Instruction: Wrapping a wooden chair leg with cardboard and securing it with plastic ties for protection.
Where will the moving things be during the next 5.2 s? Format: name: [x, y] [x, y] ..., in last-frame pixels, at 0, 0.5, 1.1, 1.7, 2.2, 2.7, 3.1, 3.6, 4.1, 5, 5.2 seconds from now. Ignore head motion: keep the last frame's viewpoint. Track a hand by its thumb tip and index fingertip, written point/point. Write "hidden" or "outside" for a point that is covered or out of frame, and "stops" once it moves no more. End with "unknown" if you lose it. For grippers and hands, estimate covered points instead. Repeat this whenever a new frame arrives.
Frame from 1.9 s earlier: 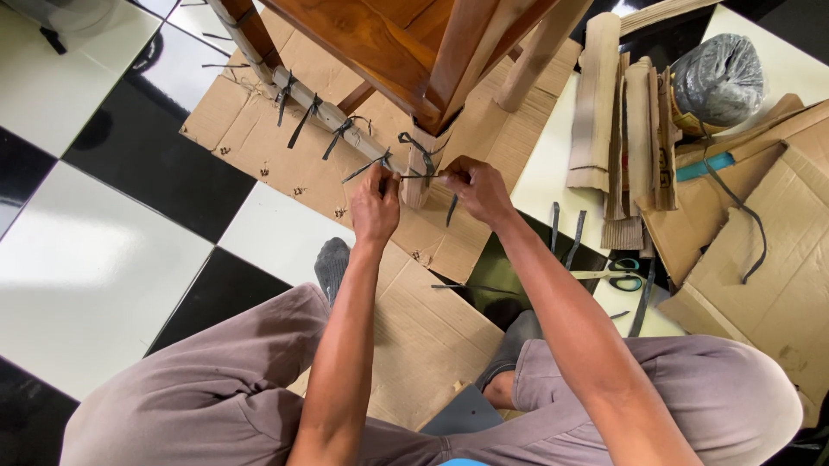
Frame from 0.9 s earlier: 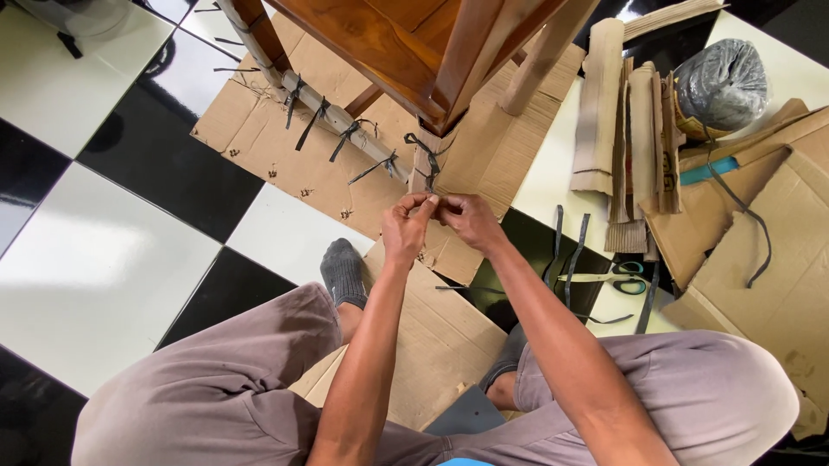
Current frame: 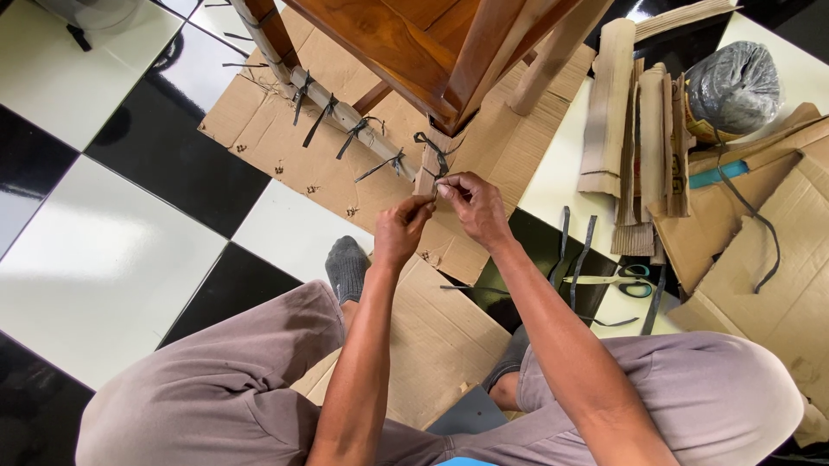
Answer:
black plastic tie: [482, 289] [482, 289] [482, 289] [482, 289] [482, 289] [482, 289] [482, 289] [482, 289] [482, 289] [482, 289] [507, 312]
left hand: [430, 207]/[433, 200] [426, 183]/[429, 191] [432, 187]/[431, 189] [432, 186]/[430, 186] [428, 187]/[427, 188] [425, 188]/[425, 190] [410, 181]/[414, 184] [406, 168]/[408, 171] [433, 177]/[417, 179] [428, 196]/[416, 192] [430, 202]/[416, 195]
right hand: [440, 188]/[437, 184] [438, 189]/[433, 185] [442, 191]/[447, 189] [444, 187]/[441, 187] [440, 193]/[433, 187] [439, 197]/[434, 191] [446, 193]/[444, 190] [457, 198]/[457, 199] [447, 218]/[449, 217] [483, 284]/[479, 282] [487, 299]/[486, 291]

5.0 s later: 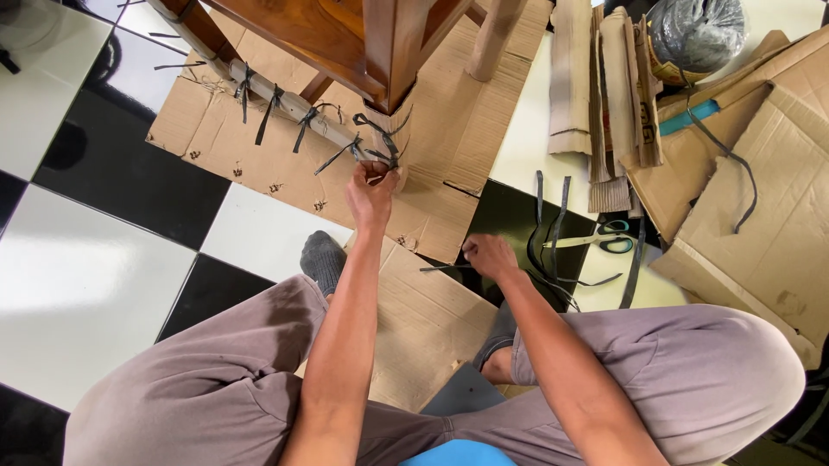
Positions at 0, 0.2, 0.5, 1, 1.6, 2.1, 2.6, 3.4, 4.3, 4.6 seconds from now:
black plastic tie: [385, 160] [387, 164] [405, 162] stops
black plastic tie: [456, 265] [464, 268] [455, 245] [445, 231] [435, 238] [440, 226] [464, 162] [399, 131] [392, 171] [391, 172]
left hand: [399, 173]/[387, 170] [401, 178]/[387, 173] [421, 210]/[406, 202] [437, 212]/[433, 217] [414, 202]/[410, 205] [397, 193]/[397, 198] [374, 163]/[372, 161] [387, 162]/[386, 164] [414, 183]/[410, 182] [411, 185]/[408, 182]
right hand: [469, 255]/[465, 253] [476, 270]/[474, 262] [466, 252]/[468, 248] [440, 228]/[440, 230] [437, 238]/[437, 244] [451, 223]/[452, 235] [482, 171]/[482, 180] [433, 144]/[431, 145] [411, 207]/[412, 210] [439, 154]/[432, 159]

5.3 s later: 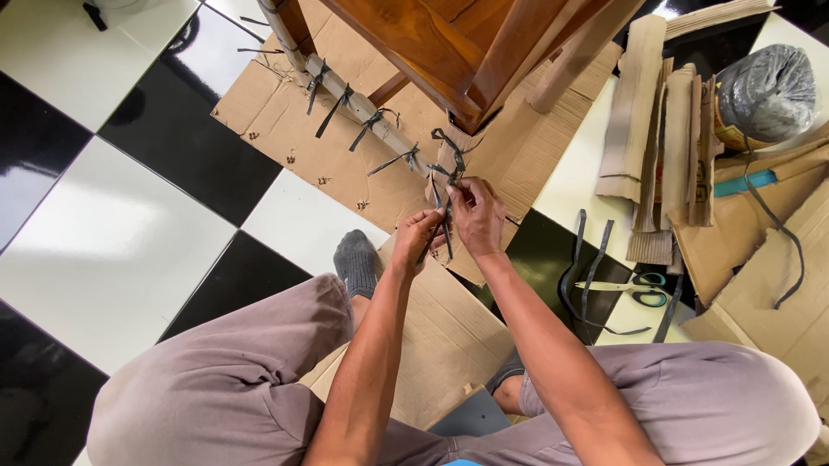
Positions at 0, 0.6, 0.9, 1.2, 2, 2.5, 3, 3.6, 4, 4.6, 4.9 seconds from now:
black plastic tie: [439, 207] [439, 203] [441, 203] [435, 205] [444, 205] [443, 202] [446, 202] [440, 197] [435, 193] [434, 197] [434, 187]
left hand: [442, 214]/[441, 215] [443, 207]/[444, 210] [444, 205]/[444, 207] [437, 210]/[437, 214] [453, 214]/[451, 213] [453, 217]/[454, 208] [444, 204]/[441, 196] [437, 199]/[438, 202] [436, 201]/[430, 197] [423, 189]/[427, 191] [432, 189]/[434, 194]
right hand: [451, 184]/[454, 186] [453, 178]/[457, 181] [460, 183]/[461, 184] [465, 184]/[466, 184] [450, 201]/[456, 198] [449, 202]/[456, 200] [450, 203]/[452, 199] [448, 204]/[442, 196] [447, 203]/[438, 195] [447, 195]/[443, 193] [444, 197]/[444, 198]

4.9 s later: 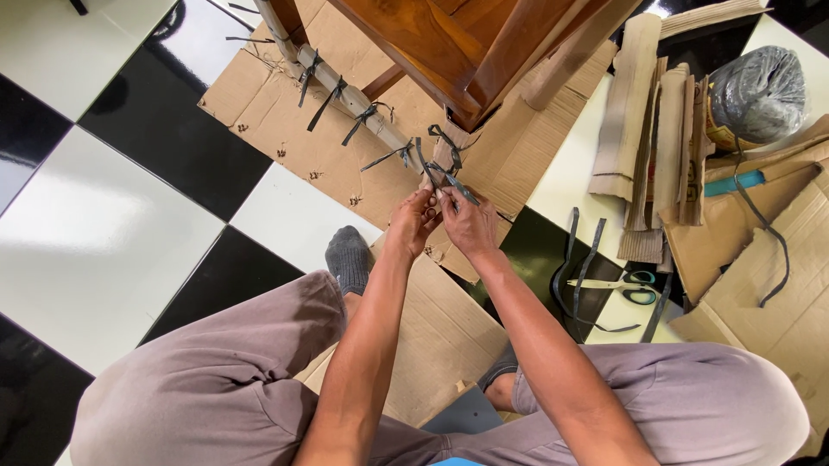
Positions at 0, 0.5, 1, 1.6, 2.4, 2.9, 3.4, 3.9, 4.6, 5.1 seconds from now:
black plastic tie: [431, 184] [434, 186] [433, 187] [430, 181] [445, 203] [443, 207] [439, 199] [432, 190] [434, 184] [435, 185]
left hand: [429, 185]/[431, 191] [436, 193]/[438, 179] [427, 196]/[424, 196] [409, 182]/[405, 184] [443, 204]/[441, 208] [445, 212]/[446, 207] [436, 214]/[433, 203] [427, 183]/[431, 190] [432, 189]/[430, 188] [432, 190]/[432, 186]
right hand: [442, 194]/[442, 195] [439, 193]/[441, 195] [445, 195]/[438, 188] [466, 192]/[462, 187] [447, 218]/[438, 222] [440, 197]/[447, 196] [440, 197]/[432, 193] stops

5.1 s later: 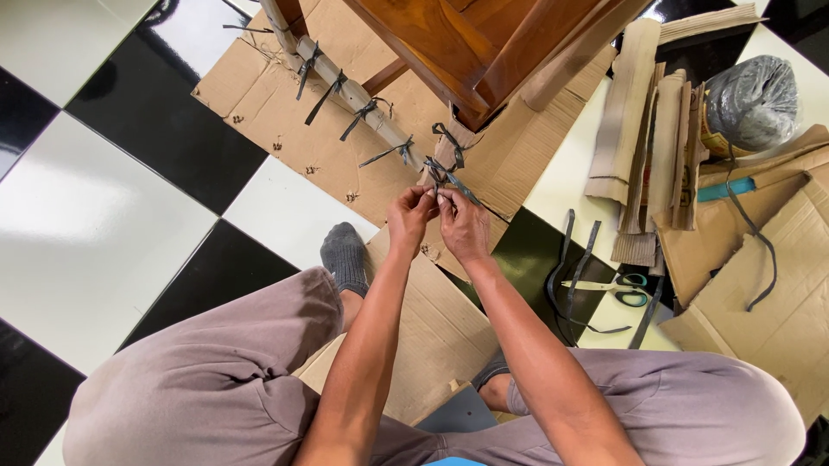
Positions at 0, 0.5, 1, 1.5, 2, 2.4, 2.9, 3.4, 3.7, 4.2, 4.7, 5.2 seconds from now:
black plastic tie: [437, 185] [432, 187] [434, 181] [437, 182] [438, 186] [442, 190] [449, 197] [464, 201] stops
wide black plastic tie: [565, 247] [565, 247] [565, 247] [565, 247] [565, 247] [565, 247] [579, 270] [561, 273] [522, 263] [506, 264] [518, 261] [532, 267]
left hand: [432, 190]/[433, 187] [424, 188]/[425, 184] [413, 173]/[417, 170] [418, 167]/[418, 167] [442, 199]/[437, 200] [436, 200]/[431, 200] [435, 208]/[422, 204] [483, 262]/[479, 257] [487, 241]/[487, 243] [487, 242]/[485, 233] [499, 245]/[487, 240] [507, 250]/[500, 245]
right hand: [442, 199]/[437, 193] [442, 202]/[439, 198] [449, 204]/[451, 205] [449, 214]/[445, 209] [447, 230]/[444, 231] [455, 248]/[450, 249] [532, 281]/[531, 277] [530, 274]/[528, 268] [491, 268]/[499, 260] [478, 273]/[475, 273] [502, 254]/[492, 265] [513, 249]/[506, 258]

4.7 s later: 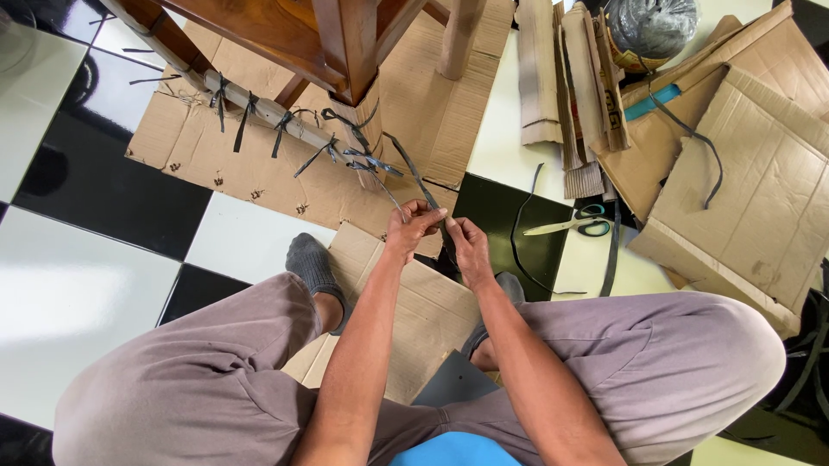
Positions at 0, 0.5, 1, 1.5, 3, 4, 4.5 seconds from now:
right hand: [450, 219]/[444, 232] [458, 211]/[453, 221] [445, 217]/[448, 219] [450, 217]/[453, 219] [444, 222]/[449, 223] [457, 214]/[457, 211] [460, 208]/[460, 211]

